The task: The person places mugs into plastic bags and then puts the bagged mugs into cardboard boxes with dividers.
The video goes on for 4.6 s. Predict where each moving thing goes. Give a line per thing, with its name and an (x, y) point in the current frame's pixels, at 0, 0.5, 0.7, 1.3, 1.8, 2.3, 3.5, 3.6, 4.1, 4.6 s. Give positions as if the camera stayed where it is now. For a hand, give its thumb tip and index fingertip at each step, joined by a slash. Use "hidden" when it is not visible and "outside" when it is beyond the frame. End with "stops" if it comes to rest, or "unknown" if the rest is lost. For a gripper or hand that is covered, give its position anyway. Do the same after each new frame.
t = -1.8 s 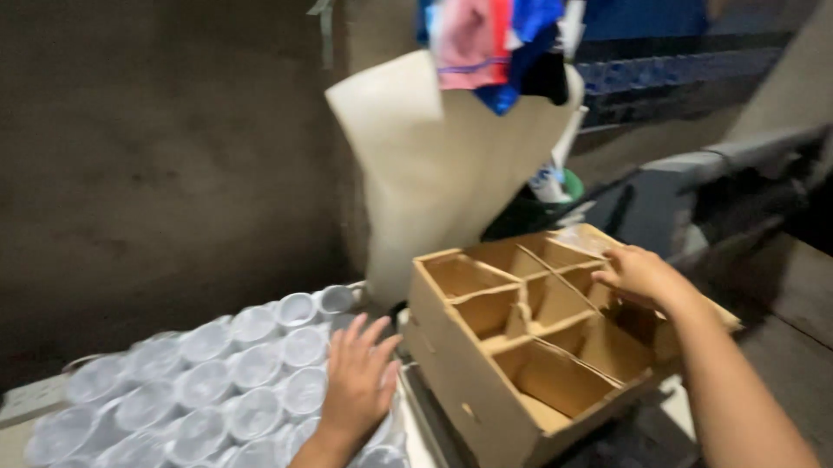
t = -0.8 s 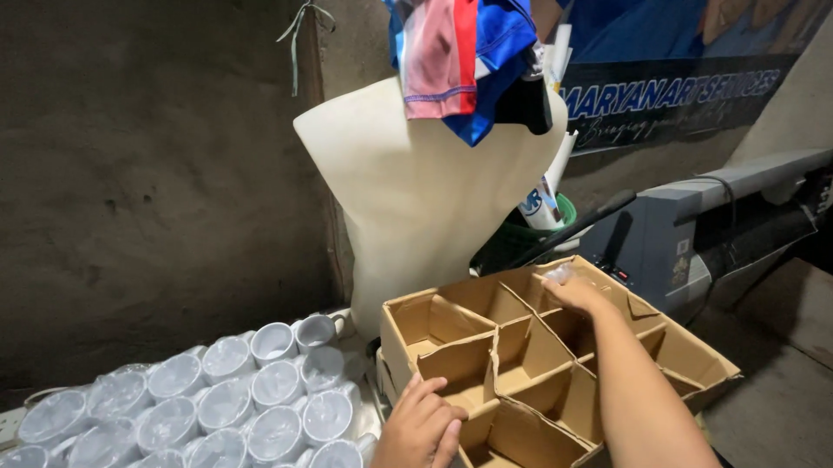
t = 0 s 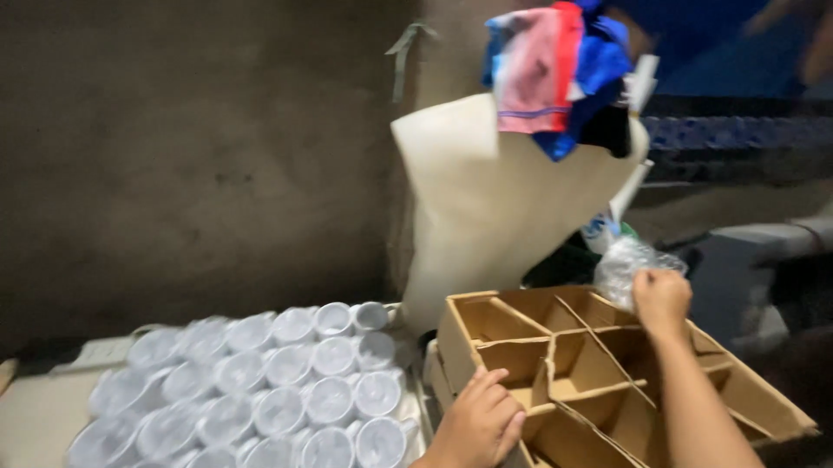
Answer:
cardboard tray with dividers: (599, 383) (230, 457) stops
clear plastic bag: (631, 269) (418, 339) (363, 388) outside outside outside outside outside outside outside
left hand: (521, 414)/(516, 409) (439, 415)/(384, 354) (338, 424)/(329, 405) outside outside outside outside outside outside outside
right hand: (642, 270)/(645, 278) (469, 371)/(457, 361) (387, 427)/(382, 423) outside outside outside outside outside outside outside/(308, 466)

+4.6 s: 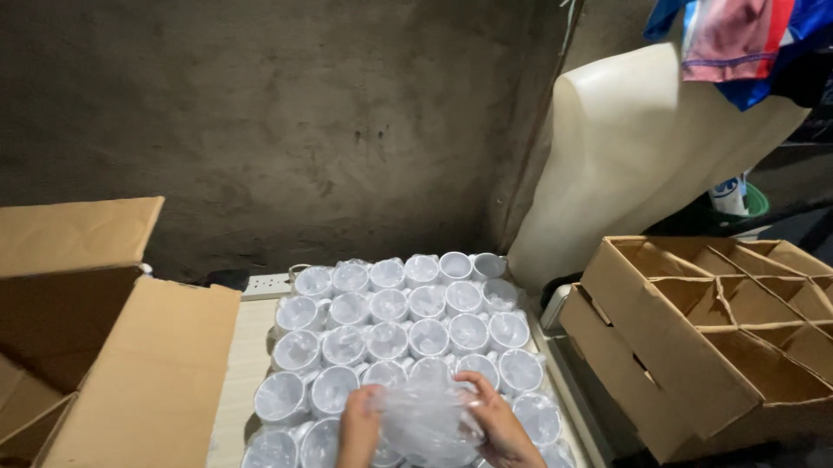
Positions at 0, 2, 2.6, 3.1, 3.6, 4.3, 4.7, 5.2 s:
clear plastic bag: (424, 419) hidden hidden (456, 406) (444, 388) (449, 379) (466, 387) (460, 385)
white mug: (454, 266) (445, 256) (454, 344) (455, 375) (466, 371) (449, 382) stops
right hand: (471, 398)/(464, 385) (437, 274)/(450, 238) (488, 334)/(485, 305) (484, 367)/(482, 334) (461, 380)/(497, 346) (450, 399)/(462, 351) (475, 411)/(496, 368) (487, 389)/(480, 388)

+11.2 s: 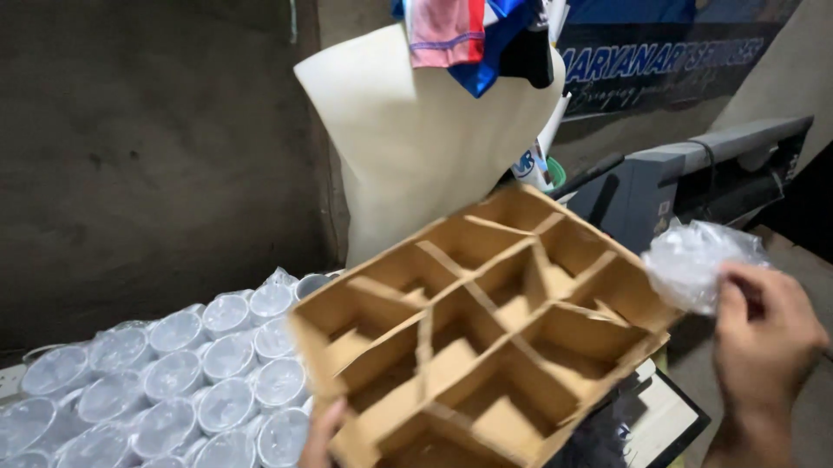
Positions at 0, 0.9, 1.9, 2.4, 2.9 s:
cardboard tray with dividers: (482, 331) (469, 266) stops
clear plastic bag: (700, 264) (358, 401) outside outside (193, 461)
left hand: (359, 424)/(356, 390) (324, 435)/(319, 404) outside outside outside
right hand: (726, 287)/(724, 280) (371, 433)/(365, 417) (317, 410)/(308, 433) (284, 414)/(265, 416) (252, 442)/(239, 439)

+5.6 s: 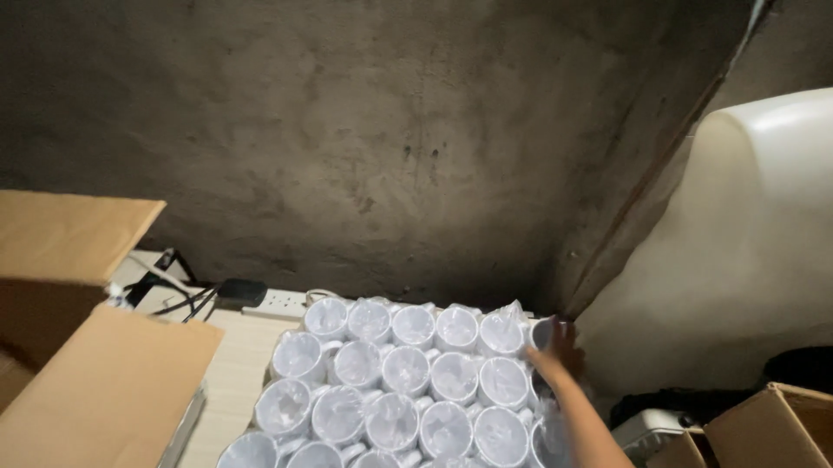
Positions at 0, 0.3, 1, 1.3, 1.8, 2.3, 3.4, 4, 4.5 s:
white mug: (549, 338) (560, 335) outside outside outside outside outside outside outside
right hand: (525, 345)/(552, 316) (555, 343)/(607, 317) outside outside outside outside outside outside outside

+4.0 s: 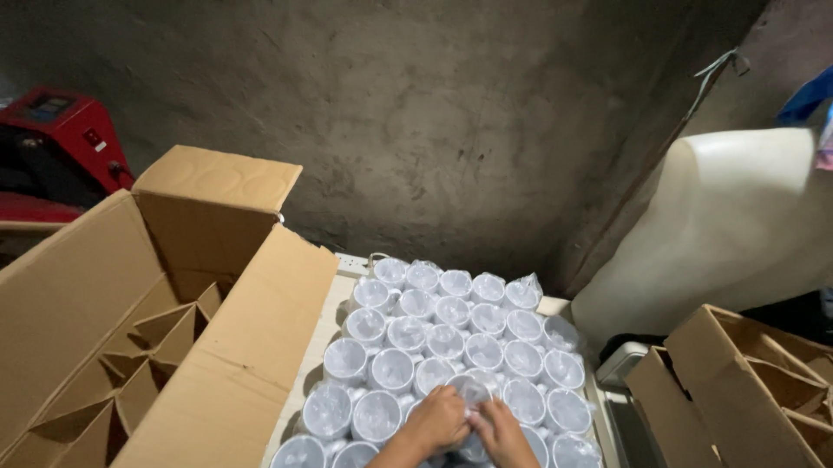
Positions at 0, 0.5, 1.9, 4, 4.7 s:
clear plastic bag: (471, 403) (476, 394) (461, 404) (565, 307) (572, 299)
white mug: (469, 403) (475, 399) (460, 406) (565, 309) (571, 302)
left hand: (468, 427)/(460, 421) (479, 414)/(478, 402) (418, 409)/(418, 385) (415, 407)/(418, 398) (435, 407)/(435, 387)
right hand: (472, 419)/(476, 409) (475, 439)/(485, 399) (461, 430)/(443, 379) (556, 328)/(557, 294) (438, 407)/(441, 376)

